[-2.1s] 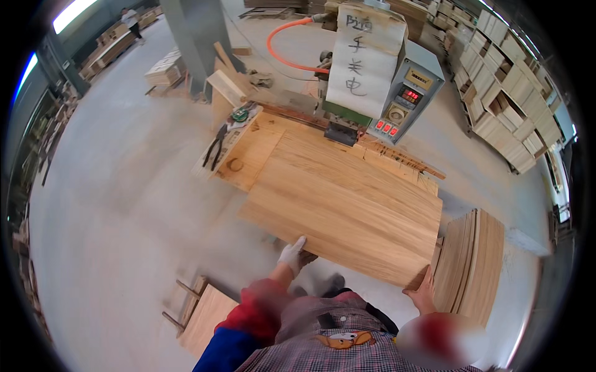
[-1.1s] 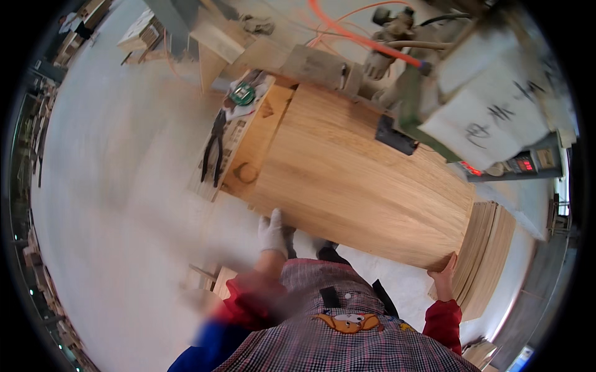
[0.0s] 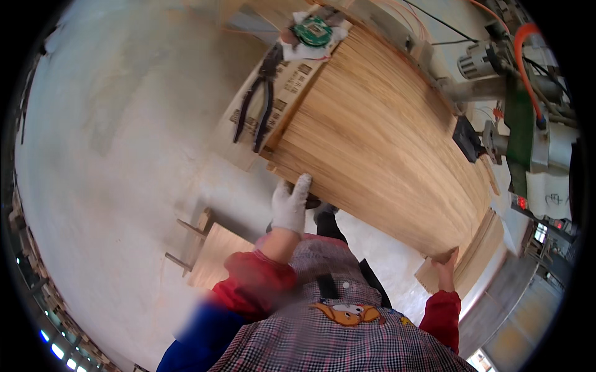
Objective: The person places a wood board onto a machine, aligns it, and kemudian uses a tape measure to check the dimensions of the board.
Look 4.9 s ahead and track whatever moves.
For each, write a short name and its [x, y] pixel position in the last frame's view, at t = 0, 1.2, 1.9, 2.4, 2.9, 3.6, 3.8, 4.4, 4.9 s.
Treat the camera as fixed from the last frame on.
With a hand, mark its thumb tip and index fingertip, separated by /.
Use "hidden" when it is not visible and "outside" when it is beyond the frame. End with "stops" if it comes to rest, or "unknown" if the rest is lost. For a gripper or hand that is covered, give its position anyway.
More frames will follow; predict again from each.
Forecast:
light wood board: [389, 149] [383, 143] [388, 143] [388, 144] [389, 142] [406, 162] [410, 171] stops
left hand: [305, 174]/[304, 174] [302, 173]/[303, 173] [308, 176]/[305, 172] [308, 177]/[305, 173] [299, 175]/[298, 172] [277, 149]/[281, 161] [268, 148]/[272, 162] [268, 140]/[271, 151] [270, 139]/[273, 148]

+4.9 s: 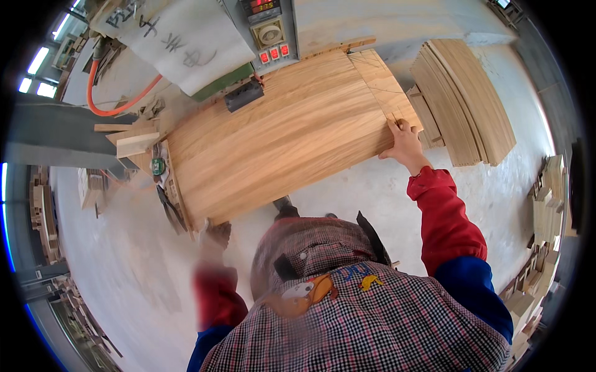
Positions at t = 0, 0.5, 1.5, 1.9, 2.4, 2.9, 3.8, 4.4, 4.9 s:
light wood board: [279, 139] [273, 137] [273, 141] [270, 147] [283, 133] [286, 130] [267, 138] [275, 138] [322, 128]
left hand: [204, 216]/[217, 217] [206, 215]/[220, 219] [214, 216]/[227, 217] [219, 217]/[230, 219] [225, 213]/[240, 216] [223, 215]/[239, 220] [221, 217]/[228, 217] [220, 215]/[229, 215] [257, 214]/[271, 214]
right hand: [385, 159]/[391, 120] [386, 158]/[391, 119] [393, 157]/[396, 117] [409, 155]/[409, 116] [424, 144]/[415, 106] [426, 144]/[423, 106] [401, 152]/[402, 114] [387, 158]/[397, 117] [424, 148]/[426, 125]

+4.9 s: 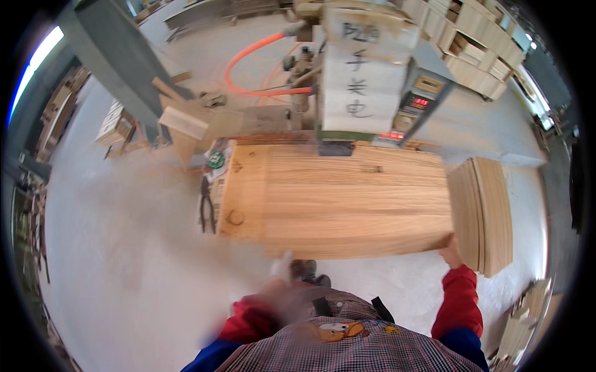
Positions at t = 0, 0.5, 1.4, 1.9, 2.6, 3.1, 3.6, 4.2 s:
light wood board: [361, 203] [381, 209] [417, 202] stops
green tape measure: [216, 160] [213, 156] [415, 251] [415, 258] [444, 196] [461, 178] [462, 177] [461, 172]
left hand: [281, 253]/[291, 258] [220, 160]/[210, 152] [407, 250]/[406, 238] [409, 259]/[405, 256] [287, 190]/[282, 193] [330, 185]/[327, 186] [327, 183]/[323, 184] [331, 183]/[327, 180]
right hand: [434, 247]/[442, 229] [428, 255]/[442, 238] [411, 266]/[415, 236] [415, 264]/[414, 240] [442, 195]/[446, 196] [455, 182]/[460, 182] [458, 180]/[462, 180] [459, 180]/[463, 178]

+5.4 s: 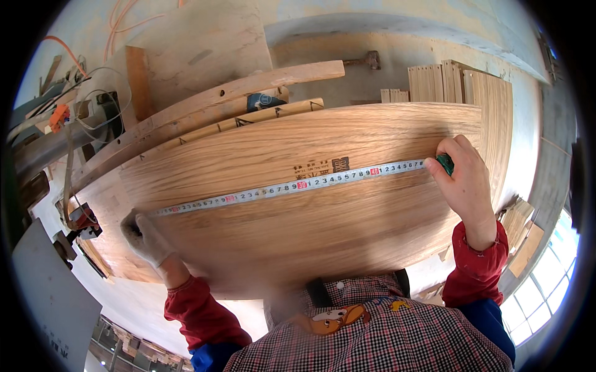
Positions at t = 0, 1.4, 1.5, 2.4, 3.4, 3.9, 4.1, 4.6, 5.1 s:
light wood board: [317, 197] [377, 189] [419, 187] [289, 184] [257, 216] stops
green tape measure: [444, 164] [495, 229] [496, 232] [332, 285] [399, 249] [376, 231] [375, 225] [378, 218] [373, 235]
left hand: [138, 217]/[134, 210] [334, 283]/[332, 273] [347, 269]/[337, 248] [178, 145]/[170, 132] [252, 300]/[251, 294] [246, 306]/[248, 306] [246, 308]/[248, 309] [244, 308]/[247, 312] [249, 306]/[252, 306]
right hand: [434, 161]/[447, 159] [484, 230]/[487, 225] [490, 230]/[489, 228] [335, 274]/[326, 279] [419, 160]/[430, 145] [378, 205]/[392, 192] [375, 208]/[390, 195] [376, 207]/[393, 193] [372, 217]/[386, 203]

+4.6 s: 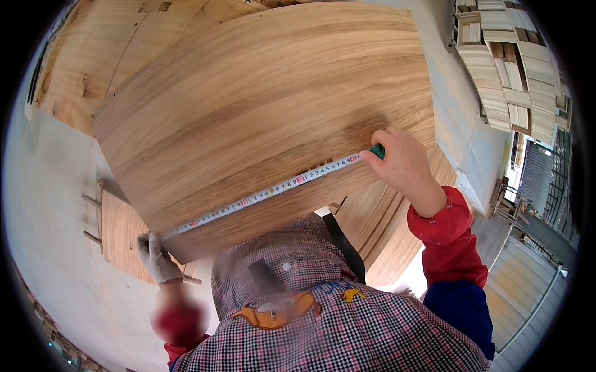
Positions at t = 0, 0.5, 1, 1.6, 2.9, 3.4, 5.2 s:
light wood board: [272, 119] [272, 119] [272, 119] [272, 119] [282, 145] [352, 242] [419, 230]
green tape measure: [377, 152] [375, 159] [175, 251] [37, 152] hidden hidden hidden
left hand: [152, 233]/[153, 240] [157, 235]/[160, 237] [133, 258]/[121, 242] [58, 146]/[45, 125] [209, 75]/[222, 70] [329, 193]/[332, 190] [357, 259]/[360, 246]
right hand: [368, 154]/[382, 150] [364, 160]/[377, 153] [176, 250]/[187, 220] [94, 208]/[101, 184] [240, 265]/[236, 253] [329, 331]/[328, 314] [365, 258]/[365, 254]

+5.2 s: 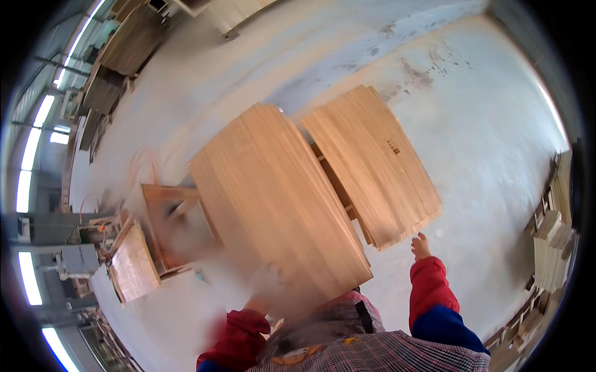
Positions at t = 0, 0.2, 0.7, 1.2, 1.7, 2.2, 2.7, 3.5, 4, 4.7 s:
striped-grain wood board: [277, 209] [274, 206] [292, 203] [282, 208] [289, 267] [198, 275] [152, 275] [144, 262] [149, 258] [152, 251]
left hand: [284, 283]/[274, 270] [284, 278]/[277, 270] [204, 170]/[198, 152] [214, 181]/[210, 169] [199, 265]/[207, 266] [173, 316]/[180, 314] [150, 311]/[154, 305] [141, 293]/[144, 292] [137, 294]/[141, 294] [136, 294]/[140, 293]
right hand: [411, 239]/[415, 233] [390, 276]/[388, 271] [345, 304]/[342, 300] [346, 314]/[343, 308] [404, 317]/[400, 310] [276, 267]/[281, 269] [185, 287]/[185, 266] [183, 286]/[170, 261] [187, 284]/[176, 261] [185, 281]/[175, 254]

